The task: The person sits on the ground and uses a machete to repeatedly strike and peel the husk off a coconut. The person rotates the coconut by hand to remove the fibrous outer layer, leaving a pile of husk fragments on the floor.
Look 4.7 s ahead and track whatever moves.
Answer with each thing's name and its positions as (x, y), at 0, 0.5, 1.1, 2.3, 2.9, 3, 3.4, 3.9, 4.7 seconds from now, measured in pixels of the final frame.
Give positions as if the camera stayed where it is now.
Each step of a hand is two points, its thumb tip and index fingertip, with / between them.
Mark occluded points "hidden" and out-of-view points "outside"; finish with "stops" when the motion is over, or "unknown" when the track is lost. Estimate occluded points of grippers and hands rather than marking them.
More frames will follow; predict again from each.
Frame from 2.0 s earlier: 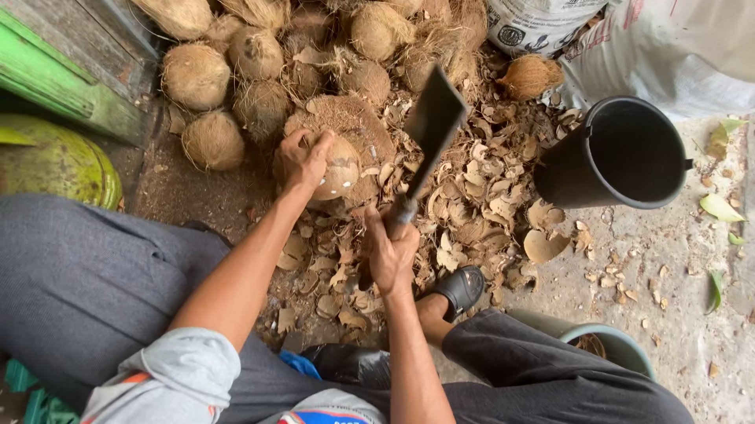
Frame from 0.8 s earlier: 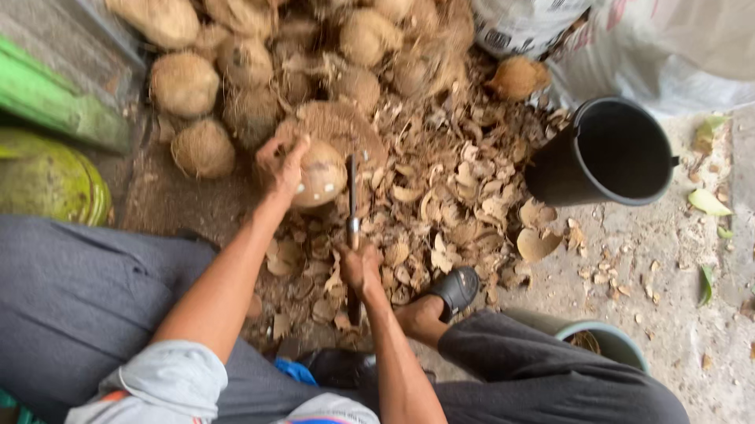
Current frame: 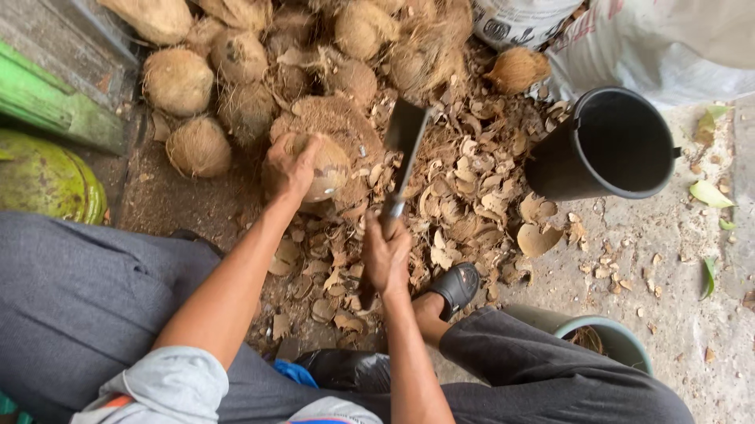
machete with wooden handle: (398, 191) (359, 207) (373, 198) (362, 205) (400, 194) (356, 213) (380, 200) (378, 196) (372, 199)
partly shelled coconut: (314, 167) (309, 163) (308, 158) (309, 165) (319, 165) (311, 165) (305, 165) (298, 168) (299, 167)
left hand: (316, 137)/(296, 138) (316, 138)/(291, 135) (299, 140)/(281, 139) (316, 132)/(306, 143) (321, 133)/(309, 143) (322, 134)/(309, 141) (298, 136)/(296, 144) stops
right hand: (365, 214)/(372, 236) (350, 226)/(354, 241) (348, 233)/(350, 243) (347, 227)/(348, 239) (359, 220)/(363, 239) (348, 228)/(354, 243) (356, 216)/(364, 239) (345, 225)/(346, 242) (342, 224)/(344, 240)

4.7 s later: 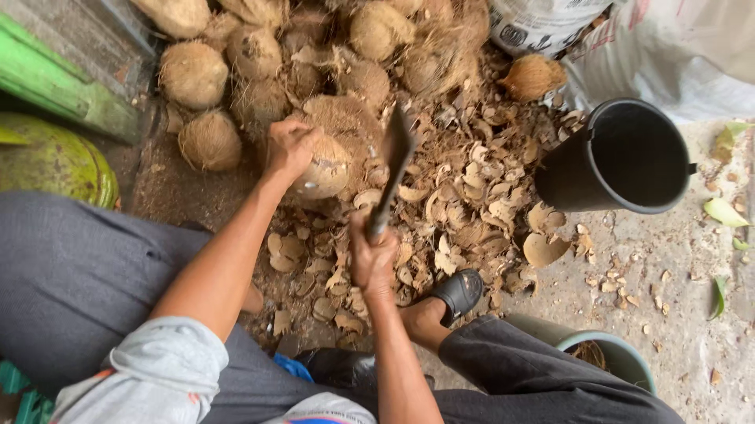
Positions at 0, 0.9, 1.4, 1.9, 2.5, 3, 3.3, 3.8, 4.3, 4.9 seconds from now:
machete with wooden handle: (386, 200) (344, 226) (386, 198) (402, 194) (369, 223) (364, 217) (371, 209) (403, 181) (394, 198) (356, 213)
partly shelled coconut: (314, 165) (295, 177) (324, 168) (329, 169) (319, 175) (305, 170) (300, 164) (307, 161) stops
left hand: (317, 134)/(313, 146) (293, 141)/(282, 158) (330, 146)/(310, 142) (336, 141)/(314, 136) (324, 136)/(308, 138) (301, 136)/(284, 142) (301, 132)/(292, 131) (308, 133)/(306, 138) (310, 131)/(306, 139) (311, 133)/(298, 141)
right hand: (355, 223)/(355, 240) (328, 244)/(334, 256) (363, 224)/(367, 241) (369, 220)/(373, 243) (351, 232)/(355, 240) (344, 234)/(350, 242) (360, 230)/(363, 239) (361, 217)/(363, 238) (353, 213)/(355, 233) (340, 227)/(343, 244)

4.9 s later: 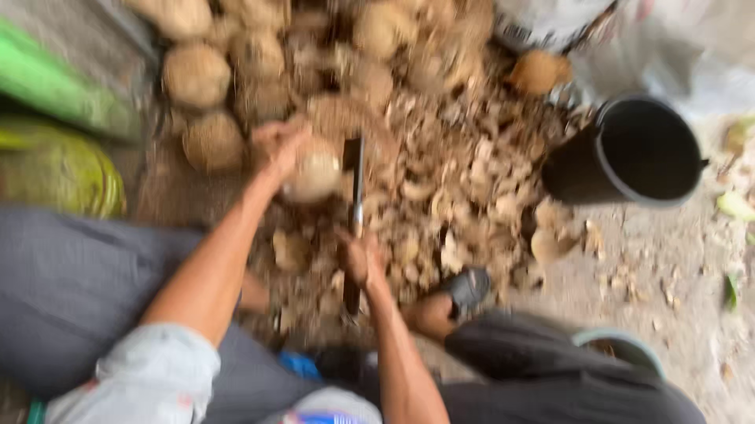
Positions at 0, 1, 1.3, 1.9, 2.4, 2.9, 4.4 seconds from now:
machete with wooden handle: (356, 216) (370, 210) (369, 208) (395, 197) (382, 208) (367, 214) (367, 211)
partly shelled coconut: (307, 168) (315, 169) (319, 165) (327, 170) (324, 174) (316, 171) (313, 166)
left hand: (309, 136)/(297, 144) (326, 137)/(315, 139) (327, 136)/(316, 138) (330, 139)/(320, 145) (331, 146)/(318, 143) (310, 140)/(305, 149) (318, 130)/(311, 146)
right hand: (341, 230)/(344, 246) (354, 231)/(357, 245) (356, 230)/(361, 245) (364, 224)/(368, 245) (355, 227)/(364, 249) (353, 234)/(356, 246) (353, 230)/(354, 245)

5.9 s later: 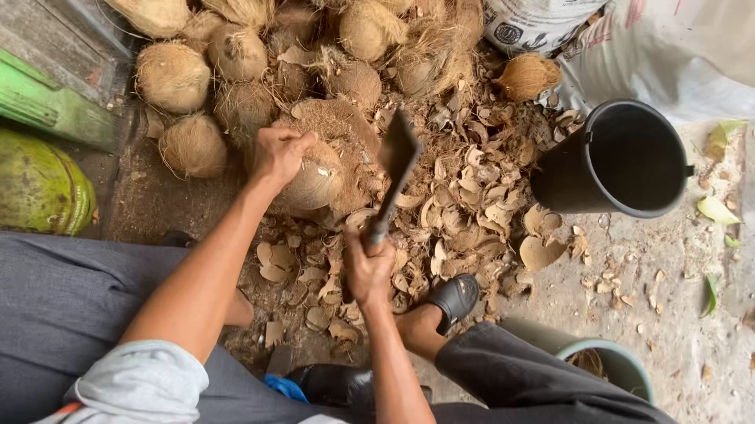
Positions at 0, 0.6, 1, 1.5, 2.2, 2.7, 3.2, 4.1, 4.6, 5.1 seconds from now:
machete with wooden handle: (387, 207) (351, 227) (342, 227) (376, 213) (378, 207) (358, 217) (347, 220) (371, 214) (368, 203) (387, 190)
partly shelled coconut: (307, 175) (305, 175) (291, 173) (296, 173) (302, 171) (307, 169) (299, 164) (302, 164) (308, 158) (311, 161)
left hand: (309, 134)/(306, 144) (306, 129)/(297, 143) (296, 147)/(269, 138) (305, 140)/(292, 138) (308, 140)/(300, 148) (312, 141)/(291, 138) (299, 140)/(288, 136) (307, 133)/(298, 135) (315, 120)/(309, 131) (317, 127)/(310, 141)
right hand: (352, 222)/(347, 236) (337, 241)/(340, 258) (321, 245)/(326, 259) (358, 238)/(362, 249) (344, 228)/(345, 240) (337, 233)/(339, 249) (332, 235)/(331, 246) (354, 231)/(357, 238) (351, 222)/(357, 240) (352, 215)/(353, 233)

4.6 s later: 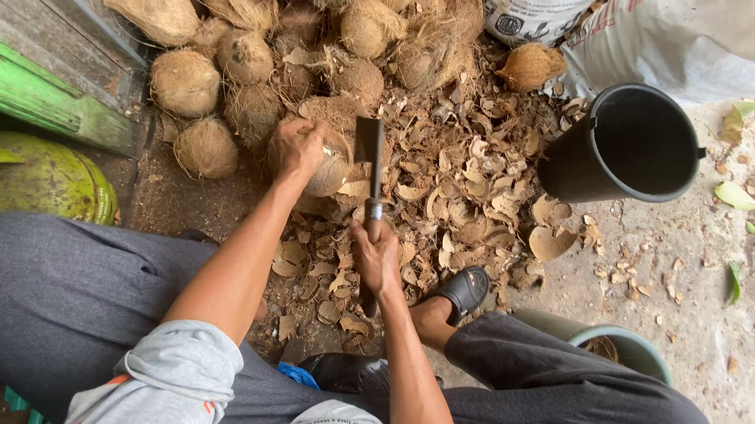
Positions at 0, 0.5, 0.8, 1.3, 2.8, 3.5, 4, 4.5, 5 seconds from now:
machete with wooden handle: (374, 203) (392, 189) (369, 202) (402, 188) (360, 217) (394, 192) (373, 201) (343, 217) (343, 227)
partly shelled coconut: (315, 161) (318, 163) (314, 164) (318, 162) (298, 177) (303, 172) (299, 172) (295, 173) (298, 179)
left hand: (321, 124)/(316, 135) (323, 130)/(316, 144) (322, 128)/(314, 143) (324, 135)/(315, 146) (283, 134)/(286, 139) (291, 143)/(289, 152) (289, 142)/(288, 150) (284, 144)/(284, 155) (283, 144)/(282, 156)
right hand: (359, 221)/(364, 238) (359, 214)/(360, 231) (353, 217)/(355, 234) (361, 215)/(364, 236) (339, 233)/(347, 248) (343, 222)/(349, 240) (339, 220)/(342, 242) (327, 231)/(328, 247) (334, 235)/(338, 245)

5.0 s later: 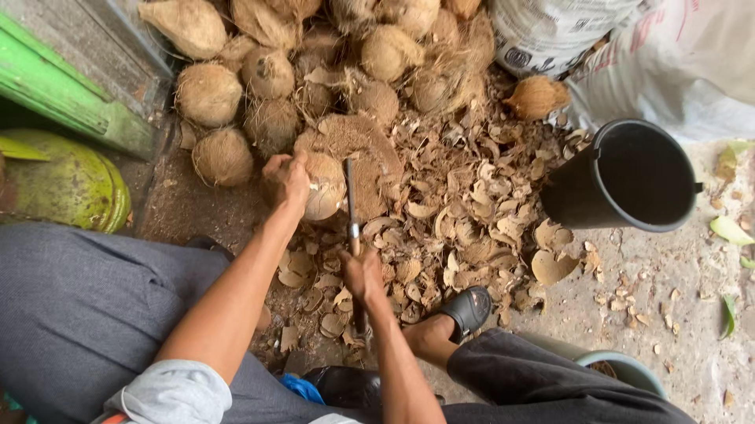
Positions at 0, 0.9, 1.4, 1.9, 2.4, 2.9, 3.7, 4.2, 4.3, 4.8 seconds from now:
machete with wooden handle: (354, 233) (403, 216) (383, 223) (429, 206) (365, 224) (369, 227) (392, 209) (363, 223) (363, 233) (359, 221)
partly shelled coconut: (313, 185) (341, 181) (340, 180) (343, 180) (332, 176) (319, 180) (318, 179) (317, 179) (312, 189) (315, 172)
left hand: (301, 151)/(299, 162) (348, 149)/(339, 157) (351, 151)/(342, 158) (349, 151)/(342, 157) (350, 157)/(316, 143) (319, 153)/(310, 146) (303, 148)/(300, 165) (298, 147)/(299, 164) (296, 154)/(294, 169) (302, 148)/(302, 150)
right hand: (345, 241)/(348, 251) (375, 231)/(378, 245) (363, 243)/(368, 253) (381, 226)/(383, 239) (349, 242)/(347, 260) (354, 241)/(361, 240) (361, 222)/(363, 245) (349, 236)/(352, 249) (349, 239)/(354, 251) (342, 242)/(343, 256)

